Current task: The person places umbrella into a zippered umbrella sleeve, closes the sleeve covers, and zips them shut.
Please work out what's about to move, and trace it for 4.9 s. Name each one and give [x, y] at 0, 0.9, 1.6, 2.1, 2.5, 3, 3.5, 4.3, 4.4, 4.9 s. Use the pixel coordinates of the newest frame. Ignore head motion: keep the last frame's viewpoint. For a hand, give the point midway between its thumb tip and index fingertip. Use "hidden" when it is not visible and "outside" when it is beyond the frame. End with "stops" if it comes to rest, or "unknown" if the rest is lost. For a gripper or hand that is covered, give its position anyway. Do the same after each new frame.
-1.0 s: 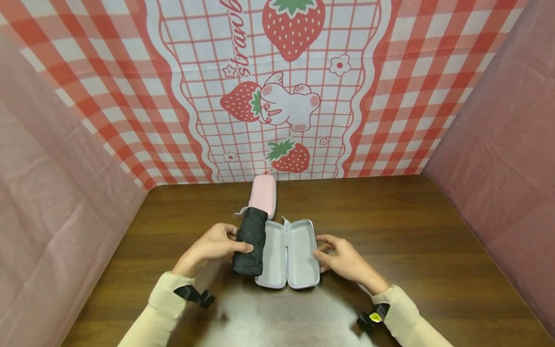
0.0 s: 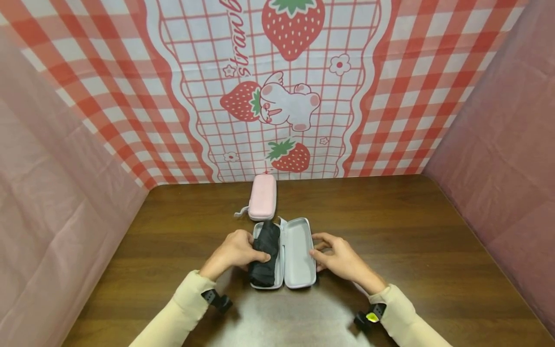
black folded umbrella: [265, 254] [267, 253] [268, 252] [269, 253] [276, 255] [283, 257] [284, 257] hidden hidden hidden
left hand: [268, 255] [270, 251] [269, 247] [261, 241] [269, 246] [273, 250] [274, 252] [270, 253] [271, 252] [273, 238]
right hand: [315, 243] [313, 243] [313, 244] [316, 241] [316, 236] [311, 235] [311, 240] [302, 245] stops

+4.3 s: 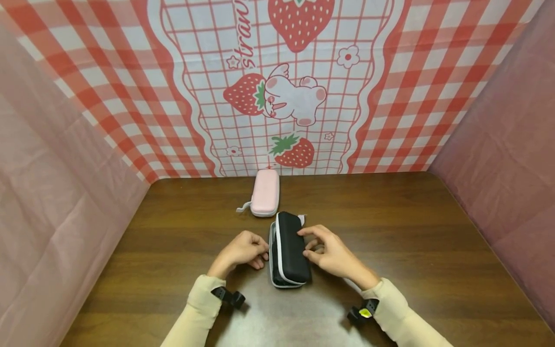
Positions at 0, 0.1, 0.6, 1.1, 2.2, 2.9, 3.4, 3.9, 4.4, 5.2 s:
black zippered umbrella case with grey lining: [290, 250] [290, 250] [288, 251] [287, 252] [287, 252] [288, 246] [288, 238] stops
left hand: [273, 250] [273, 249] [276, 235] [283, 239] [285, 244] [293, 238] [292, 230] [288, 223] [288, 225] [286, 228]
right hand: [305, 243] [305, 243] [304, 244] [301, 244] [306, 240] [309, 234] [309, 223] stops

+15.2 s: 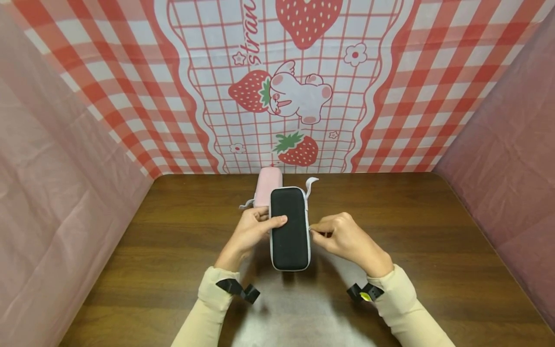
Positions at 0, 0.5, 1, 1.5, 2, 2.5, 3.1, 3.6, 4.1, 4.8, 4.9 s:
black zippered umbrella case with grey lining: [290, 228] [288, 226] [289, 226] [286, 224] [285, 224] [286, 224] [284, 222] [284, 221] [282, 219] stops
left hand: [290, 215] [289, 213] [288, 212] [286, 210] [286, 209] [286, 209] [284, 207] [284, 207] [282, 206] [278, 204] [278, 204]
right hand: [315, 232] [315, 232] [315, 232] [313, 235] [313, 234] [313, 235] [310, 238] [311, 238] [311, 239] stops

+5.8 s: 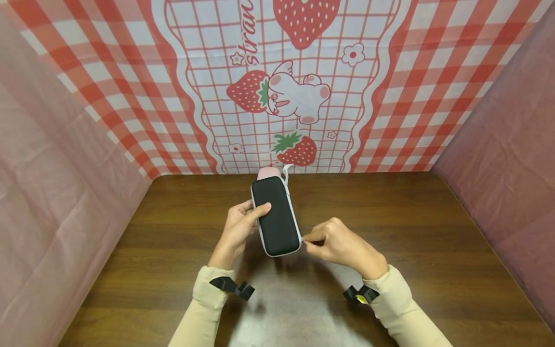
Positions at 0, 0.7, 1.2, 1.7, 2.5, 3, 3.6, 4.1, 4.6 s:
black zippered umbrella case with grey lining: [276, 216] [274, 215] [274, 215] [274, 215] [275, 216] [274, 216] [276, 216] [287, 222] [290, 229]
left hand: [274, 202] [273, 202] [273, 202] [273, 202] [273, 201] [272, 202] [274, 204] [284, 212] [279, 214]
right hand: [309, 244] [308, 246] [308, 246] [308, 248] [308, 248] [307, 248] [304, 219] [303, 232] [309, 235]

